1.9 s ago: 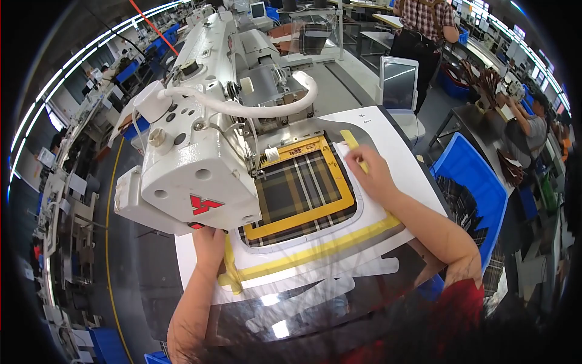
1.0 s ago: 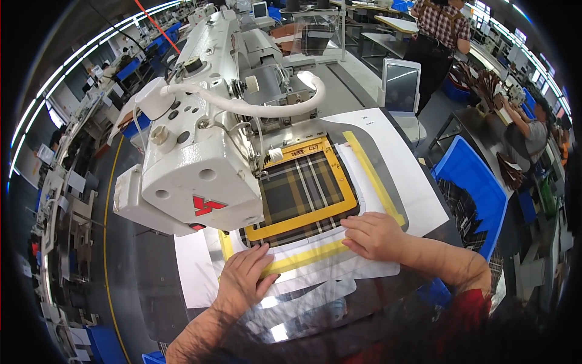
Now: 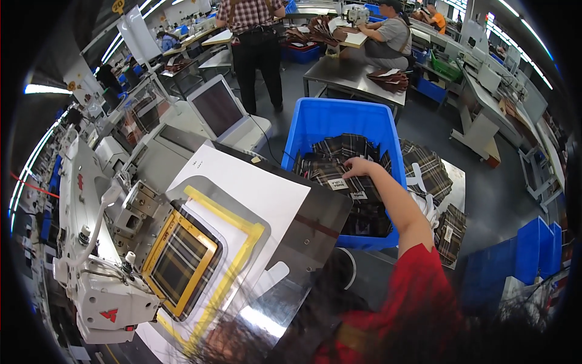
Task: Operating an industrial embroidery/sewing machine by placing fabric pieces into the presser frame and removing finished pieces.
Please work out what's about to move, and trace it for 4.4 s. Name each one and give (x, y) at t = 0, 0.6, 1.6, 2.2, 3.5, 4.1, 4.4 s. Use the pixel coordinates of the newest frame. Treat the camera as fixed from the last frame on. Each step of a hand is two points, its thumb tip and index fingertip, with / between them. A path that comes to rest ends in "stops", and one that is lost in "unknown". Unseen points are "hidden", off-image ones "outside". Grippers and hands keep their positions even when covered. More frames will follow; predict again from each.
plaid pocket piece with white label: (329, 176) (324, 163) (222, 254) (189, 264) (183, 263) stops
left hand: (249, 347)/(245, 329) (229, 337)/(223, 322) (182, 303)/(196, 295) (167, 293)/(157, 279) (170, 301)/(162, 290) (174, 292)/(165, 275) (173, 291)/(164, 275)
right hand: (341, 179)/(343, 164) (330, 146)/(334, 139) (205, 224)/(207, 217) (175, 236)/(172, 230) (202, 307)/(189, 303) (199, 302)/(189, 300) (198, 300)/(189, 297)

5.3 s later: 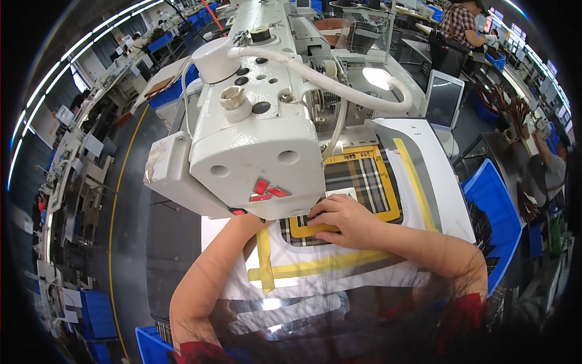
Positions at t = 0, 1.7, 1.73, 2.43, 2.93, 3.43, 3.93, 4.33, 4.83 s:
plaid fabric panel: (346, 177) (344, 166) (344, 167) (331, 171) (335, 169) (357, 164) (366, 168) (367, 166) (340, 172)
plaid pocket piece with white label: (339, 190) (343, 182) (343, 183) (336, 183) (339, 182) (353, 176) (356, 177) (357, 175) (338, 180)
right hand: (319, 234)/(314, 223) (367, 188)/(366, 173) (368, 189)/(367, 173) (374, 189)/(370, 171) (375, 188)/(370, 169) (367, 190)/(366, 171) (365, 194)/(360, 176) (378, 225)/(371, 210) (381, 225)/(374, 212)

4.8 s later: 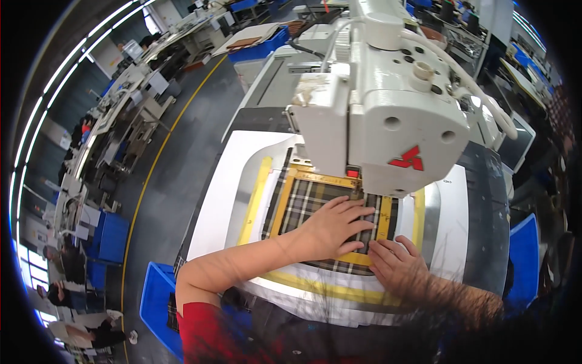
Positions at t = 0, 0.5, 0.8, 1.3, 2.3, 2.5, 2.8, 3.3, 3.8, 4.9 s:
plaid fabric panel: (323, 211) (328, 207) (333, 216) (341, 232) (332, 221) (337, 221) (338, 220) (359, 198) (436, 198) (160, 318)
plaid pocket piece with white label: (327, 215) (328, 212) (336, 221) (345, 248) (343, 237) (343, 237) (343, 237) (343, 237) (447, 245) (167, 320)
white backing strip: hidden hidden hidden hidden (408, 358) (383, 362) (361, 345) (348, 346) (348, 346) (310, 330)
left hand: (361, 246)/(371, 225) (349, 265)/(360, 247) (346, 266)/(357, 244) (348, 260)/(352, 237) (384, 344)/(399, 337) (339, 337)/(354, 329) (319, 323)/(332, 309) (284, 318)/(299, 302) (276, 318)/(288, 299) (150, 339)/(148, 338)
right hand: (374, 270)/(373, 254) (375, 263)/(373, 247) (372, 262)/(371, 247) (383, 249)/(385, 245) (392, 245)/(397, 242) (396, 253)/(399, 243) (403, 261)/(405, 242) (416, 265)/(417, 250) (500, 221)/(500, 221) (331, 320)/(335, 315)

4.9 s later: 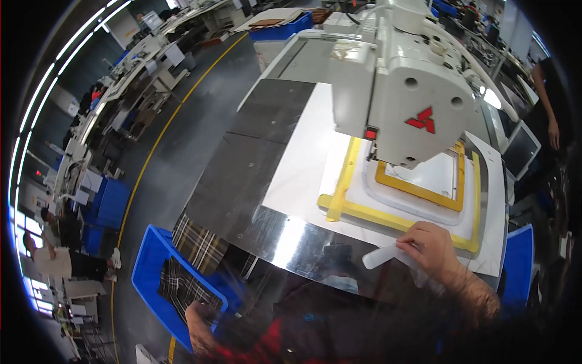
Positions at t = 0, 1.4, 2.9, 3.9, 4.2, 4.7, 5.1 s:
plaid fabric panel: (200, 244) hidden hidden (196, 239) (198, 239) (185, 212) (266, 205)
white backing strip: (389, 254) (399, 203) (431, 212) hidden hidden hidden hidden
white backing strip: hidden hidden (418, 266) (394, 253) (375, 256) (369, 258) (378, 266)
left hand: (171, 313)/(168, 312) (353, 205)/(373, 191) (379, 213)/(390, 189) (225, 241)/(215, 230) (224, 240)/(220, 236) (173, 185)/(177, 187) (303, 181)/(303, 167)
right hand: (403, 243)/(406, 239) (387, 192)/(390, 194) (446, 177)/(450, 178) (389, 267)/(386, 251) (370, 267)/(367, 255) (371, 267)/(366, 256) (364, 263)/(361, 255)

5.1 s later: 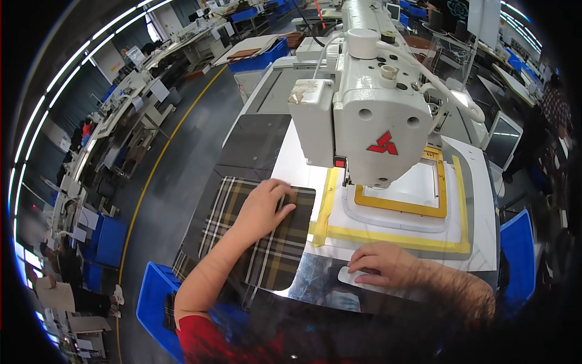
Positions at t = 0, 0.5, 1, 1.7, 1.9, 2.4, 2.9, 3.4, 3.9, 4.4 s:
plaid fabric panel: (259, 233) (290, 221) (332, 217) (394, 209) (398, 204) (397, 188) (419, 181) stops
left hand: (292, 207)/(291, 193) (312, 176)/(310, 166) (319, 177)/(324, 156) (348, 162)/(348, 149) (341, 162)/(341, 151) (324, 169)/(324, 164) (354, 248)/(364, 220) (352, 246)/(360, 224) (345, 245)/(354, 225) (345, 235)/(351, 219)
right hand: (358, 280)/(354, 273) (325, 233)/(314, 223) (378, 234)/(370, 220) (442, 180)/(444, 174) (435, 170)/(438, 167) (447, 172)/(448, 169) (418, 247)/(422, 229) (415, 251)/(420, 234) (410, 249)/(417, 233) (485, 272)/(492, 267)

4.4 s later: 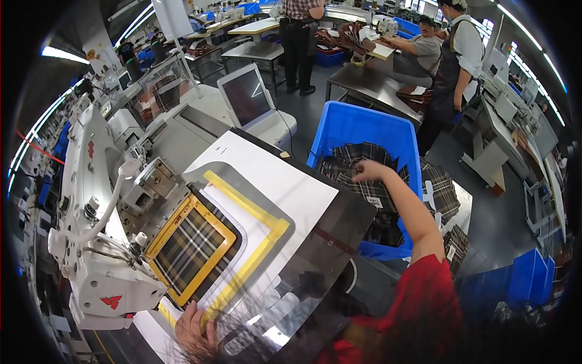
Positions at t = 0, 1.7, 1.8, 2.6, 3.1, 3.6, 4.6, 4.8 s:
plaid pocket piece with white label: (350, 175) (263, 203) (239, 225) (199, 259) (195, 252) (197, 258) (228, 273) (232, 275)
left hand: (212, 318)/(200, 307) (209, 319)/(200, 309) (190, 316)/(183, 308) (174, 282)/(165, 269) (180, 284)/(174, 274) (178, 291)/(167, 280) (219, 306)/(218, 304) (216, 308)/(217, 307)
right hand: (352, 176)/(354, 165) (265, 166)/(263, 167) (214, 206)/(218, 202) (188, 276)/(184, 271) (203, 296)/(191, 291) (200, 258)/(192, 257) (201, 268)/(189, 257) (207, 266)/(201, 258)

